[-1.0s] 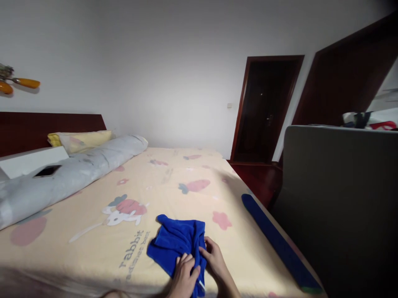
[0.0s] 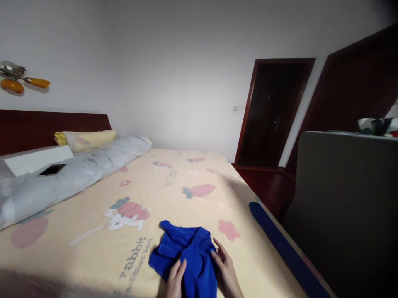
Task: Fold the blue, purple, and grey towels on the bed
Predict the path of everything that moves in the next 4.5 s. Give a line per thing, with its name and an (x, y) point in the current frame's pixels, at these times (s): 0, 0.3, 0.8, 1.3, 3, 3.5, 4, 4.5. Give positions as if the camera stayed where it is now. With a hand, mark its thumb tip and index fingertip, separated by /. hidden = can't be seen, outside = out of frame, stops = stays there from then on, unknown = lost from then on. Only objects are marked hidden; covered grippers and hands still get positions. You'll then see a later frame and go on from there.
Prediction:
blue towel: (185, 255) (187, 256) (188, 253) (185, 231) (186, 252) (183, 244) stops
right hand: (212, 251)/(211, 237) (209, 282)/(209, 247) (250, 247)/(243, 243) (230, 211)/(231, 209) (272, 265)/(270, 258) (242, 228)/(243, 229) (245, 212)/(245, 213) (239, 220)/(239, 212)

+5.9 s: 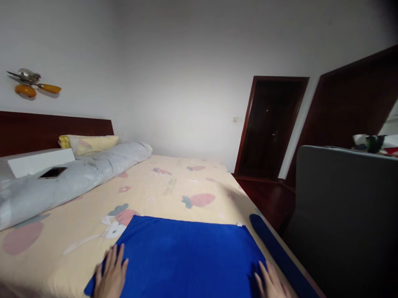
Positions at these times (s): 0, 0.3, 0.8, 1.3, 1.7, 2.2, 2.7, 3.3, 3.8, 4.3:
left hand: (127, 262)/(126, 244) (179, 271)/(184, 248) (145, 266)/(142, 248) (140, 261)/(142, 246) (178, 235)/(178, 225) (138, 224)/(135, 217) (175, 240)/(176, 228) (139, 269)/(138, 250) (130, 267)/(131, 249) (178, 237)/(178, 227)
right hand: (255, 277)/(255, 262) (198, 265)/(193, 249) (228, 279)/(228, 262) (234, 270)/(232, 257) (195, 238)/(195, 229) (237, 234)/(240, 226) (202, 240)/(200, 228) (247, 284)/(243, 264) (248, 284)/(246, 261) (190, 242)/(191, 230)

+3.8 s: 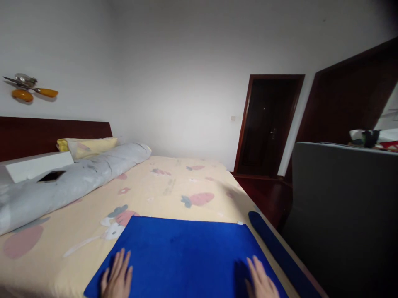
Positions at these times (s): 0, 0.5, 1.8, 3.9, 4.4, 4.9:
blue towel: (185, 257) (185, 257) (185, 257) (186, 254) (185, 254) (183, 245)
left hand: (130, 267)/(131, 249) (177, 236)/(178, 226) (141, 225)/(141, 218) (190, 220)/(188, 217) (190, 220)/(188, 216) (175, 192)/(174, 190)
right hand: (247, 279)/(245, 257) (190, 241)/(190, 229) unknown

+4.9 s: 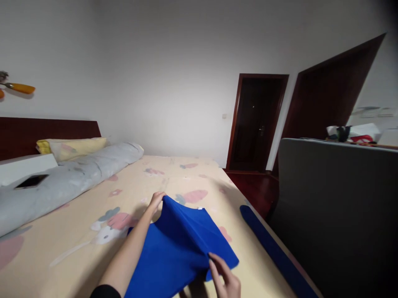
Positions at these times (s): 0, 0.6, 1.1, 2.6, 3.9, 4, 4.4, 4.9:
blue towel: (177, 244) (183, 228) (181, 212) (180, 213) (178, 241) stops
left hand: (169, 191)/(168, 190) (153, 184)/(153, 180) (148, 180)/(148, 176) (147, 178)/(143, 181) (136, 280)/(138, 281) (134, 282)/(136, 285) (159, 268)/(165, 256) (153, 272)/(155, 252)
right hand: (210, 258)/(209, 252) (215, 188)/(214, 185) (215, 175)/(213, 172) (214, 169)/(214, 178) (213, 274)/(214, 278) (215, 278)/(215, 281) (191, 264)/(189, 253) (197, 266)/(200, 248)

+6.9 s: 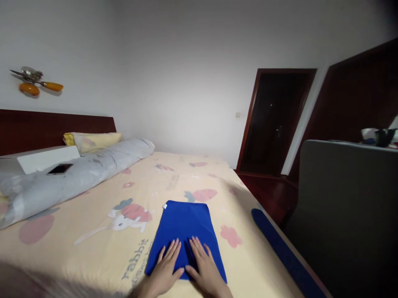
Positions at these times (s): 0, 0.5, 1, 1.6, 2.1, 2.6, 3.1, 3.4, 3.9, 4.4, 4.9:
left hand: (178, 272)/(180, 245) (157, 267)/(162, 247) (176, 232)/(176, 221) (182, 229)/(185, 219) (173, 222)/(172, 212) (183, 224)/(179, 210) (174, 215)/(167, 206) (169, 217)/(169, 209) (173, 265)/(177, 246) (144, 275)/(161, 263) (146, 271)/(156, 269)
right hand: (188, 269)/(190, 242) (210, 269)/(211, 245) (196, 235)/(197, 225) (185, 230)/(182, 221) (201, 221)/(203, 213) (193, 218)/(195, 211) (198, 217)/(205, 210) (202, 218)/(202, 211) (194, 271)/(189, 251) (219, 282)/(210, 269) (220, 277)/(216, 275)

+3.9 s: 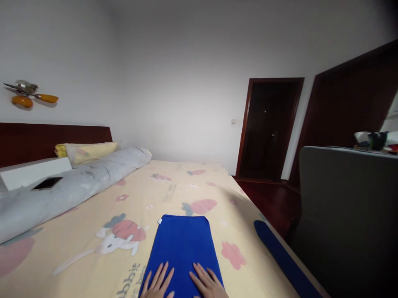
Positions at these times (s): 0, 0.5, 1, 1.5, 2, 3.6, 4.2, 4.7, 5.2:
blue towel: (183, 253) (183, 253) (184, 261) (183, 266) stops
left hand: (169, 294)/(174, 270) outside/(154, 292) outside outside (140, 287)/(148, 272) unknown
right hand: outside/(187, 275) outside outside outside (221, 292)/(216, 276) (220, 282)/(215, 280) outside/(190, 277) outside/(212, 275) (221, 273)/(218, 274)

